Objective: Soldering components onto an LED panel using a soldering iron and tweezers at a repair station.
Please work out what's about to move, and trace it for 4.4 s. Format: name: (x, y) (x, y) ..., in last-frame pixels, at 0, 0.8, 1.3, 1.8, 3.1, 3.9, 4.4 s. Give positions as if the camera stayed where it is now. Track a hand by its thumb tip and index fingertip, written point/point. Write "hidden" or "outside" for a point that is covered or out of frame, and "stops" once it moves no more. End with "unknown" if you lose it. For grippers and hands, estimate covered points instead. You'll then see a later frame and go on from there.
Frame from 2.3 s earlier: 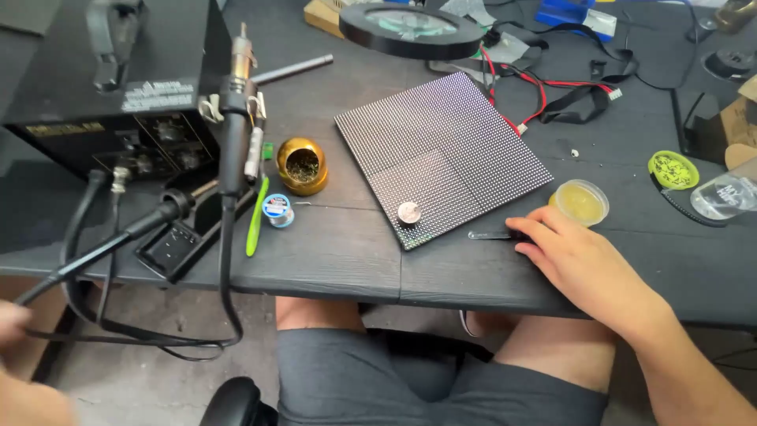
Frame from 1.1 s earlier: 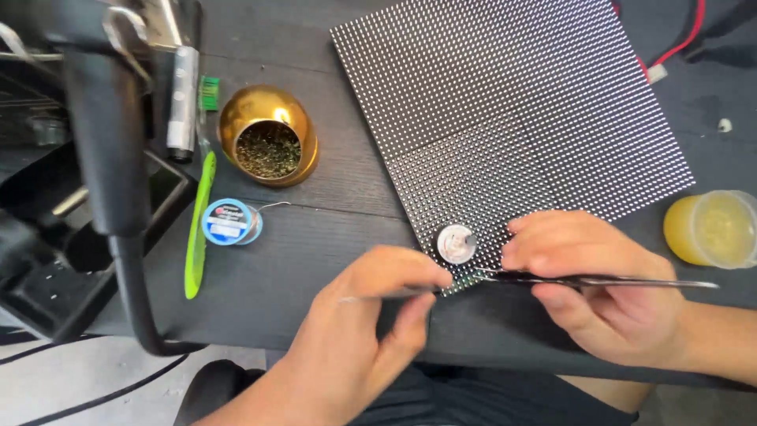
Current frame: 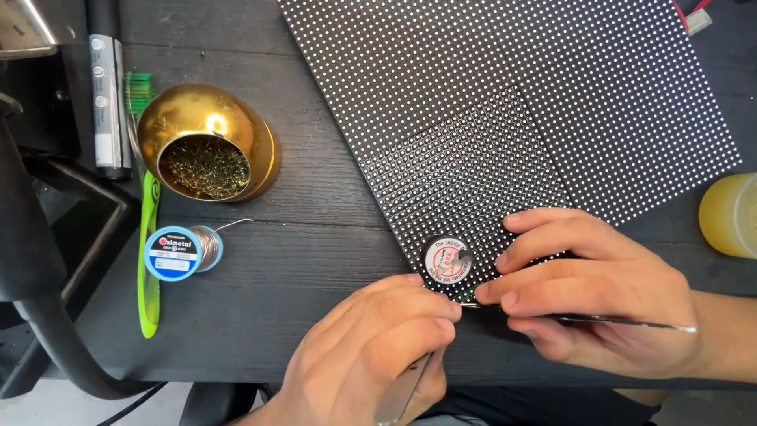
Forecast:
left hand: (438, 337)/(443, 331) (434, 332)/(441, 328) (430, 329)/(443, 327) (431, 324)/(443, 328) stops

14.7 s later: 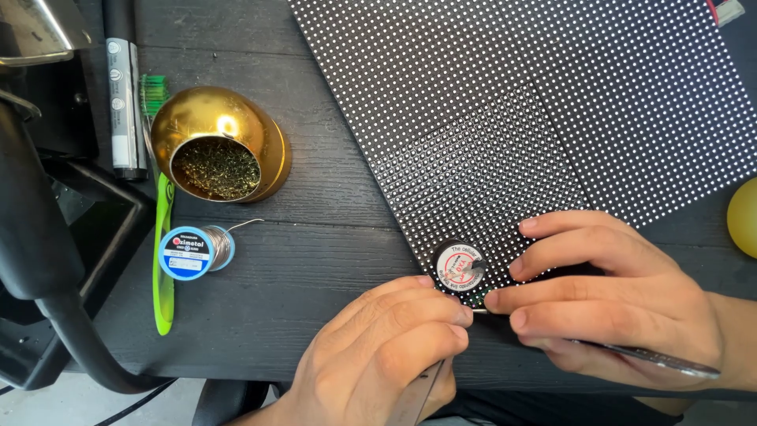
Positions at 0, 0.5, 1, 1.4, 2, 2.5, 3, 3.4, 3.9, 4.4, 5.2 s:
black tweezers: (596, 346) (595, 344) (594, 345) (595, 342) (596, 338) (596, 336) (596, 336) (607, 331) (631, 301) (677, 318) (611, 353)
silver perforated tweezers: (420, 385) (419, 385) (419, 385) (419, 384) (420, 382) (420, 383) (419, 383) (420, 383) (401, 352) (393, 367) (408, 380)
left hand: (438, 328)/(454, 337) (436, 327)/(452, 336) (434, 330)/(454, 338) (437, 328)/(455, 337) (433, 330)/(453, 335) (436, 328)/(453, 335) (437, 327)/(452, 335) (435, 328)/(453, 339) (437, 340)/(441, 324) (433, 351)/(428, 346) (446, 363)/(453, 352)
right hand: (541, 339)/(519, 323) (539, 339)/(517, 321) (540, 341)/(518, 322) (542, 338)/(520, 321) (543, 337)/(518, 318) (542, 337)/(519, 318) (542, 338)/(519, 318) (554, 331)/(527, 311) (559, 306)/(547, 276) (639, 331)/(588, 312) (609, 375)/(593, 354)

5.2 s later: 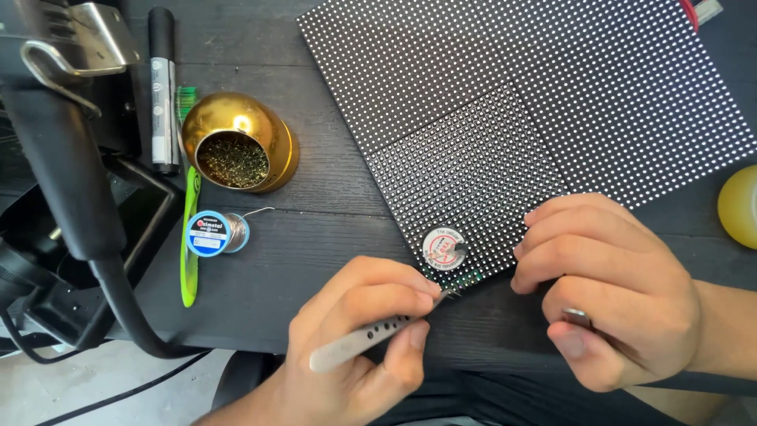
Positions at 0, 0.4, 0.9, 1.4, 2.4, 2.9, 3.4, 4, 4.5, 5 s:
black tweezers: (571, 315) (571, 303) (569, 303) (601, 331) (560, 304) stops
silver perforated tweezers: (384, 330) (389, 318) (390, 318) (386, 314) (375, 311) stops
left hand: (419, 318)/(423, 306) (419, 303)/(426, 292) (418, 305)/(426, 296) (415, 303)/(420, 292) (402, 301)/(411, 290) stops
right hand: (563, 329)/(562, 320) (560, 311)/(557, 309) (558, 312)/(555, 310) (565, 342)/(521, 307) (509, 312)/(490, 291) stops

